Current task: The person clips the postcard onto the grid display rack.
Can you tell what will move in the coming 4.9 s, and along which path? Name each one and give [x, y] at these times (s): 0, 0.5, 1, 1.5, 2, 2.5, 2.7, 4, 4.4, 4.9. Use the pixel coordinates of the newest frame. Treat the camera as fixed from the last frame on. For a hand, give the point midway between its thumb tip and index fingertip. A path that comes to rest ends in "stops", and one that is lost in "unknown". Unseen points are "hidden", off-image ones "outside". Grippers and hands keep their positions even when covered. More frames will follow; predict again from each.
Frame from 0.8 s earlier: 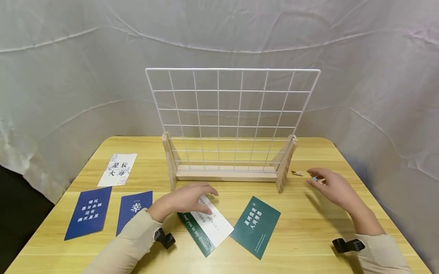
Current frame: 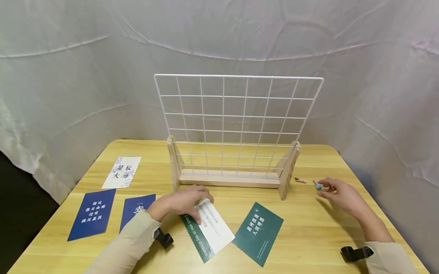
white and green postcard: [207, 229] [207, 228] [208, 226] [208, 223] [210, 221] [211, 217] [213, 213] [221, 184] [225, 175] [232, 163]
wooden clip with red heart: hidden hidden hidden hidden [338, 195] [334, 192] [332, 191] [331, 177] [330, 170] [326, 163]
left hand: [209, 211] [208, 211] [209, 206] [207, 199] [205, 195] [204, 190] [204, 188] [204, 169] [208, 160] [212, 149]
right hand: [318, 188] [321, 193] [337, 196] [339, 198] [340, 193] [334, 191] [330, 193] [332, 176] [330, 169] [325, 163]

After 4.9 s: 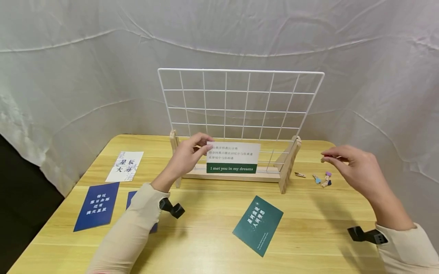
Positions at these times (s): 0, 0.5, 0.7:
white and green postcard: [233, 158] [240, 146] [242, 142]
wooden clip with red heart: [325, 158] [317, 145] [313, 140]
left hand: [214, 144] [220, 133] [221, 130]
right hand: [325, 158] [317, 144] [314, 139]

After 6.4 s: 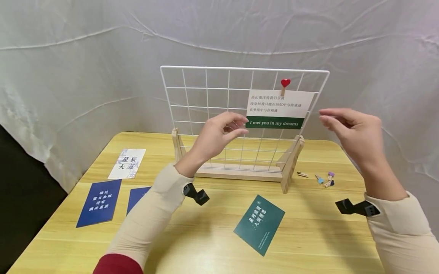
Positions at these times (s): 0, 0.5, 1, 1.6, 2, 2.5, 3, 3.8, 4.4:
left hand: [248, 128] [245, 149] [249, 164] [253, 180] [258, 184] [267, 190] [267, 197] [266, 202] [266, 204]
right hand: [322, 117] [329, 136] [332, 153] [330, 164] [330, 168] [330, 173] [330, 177] [330, 182] [330, 183]

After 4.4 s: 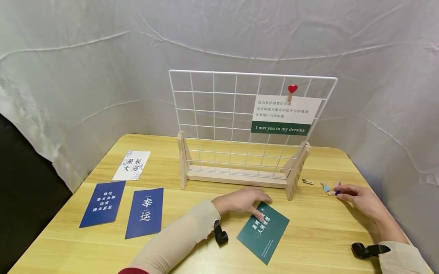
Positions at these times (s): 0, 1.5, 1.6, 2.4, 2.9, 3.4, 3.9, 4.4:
dark teal postcard: [263, 232] [262, 233] [261, 233] [261, 229] [261, 224] [260, 218] [259, 208] [259, 195]
wooden clip with navy decoration: [335, 193] [335, 196] [334, 195] [332, 194] [331, 193] [329, 188] [327, 185] [325, 183]
left hand: [270, 211] [265, 217] [265, 218] [268, 211] [270, 201] [269, 196] [269, 187] [263, 173]
right hand: [336, 191] [336, 195] [336, 195] [334, 193] [333, 190] [332, 185] [331, 183] [329, 181]

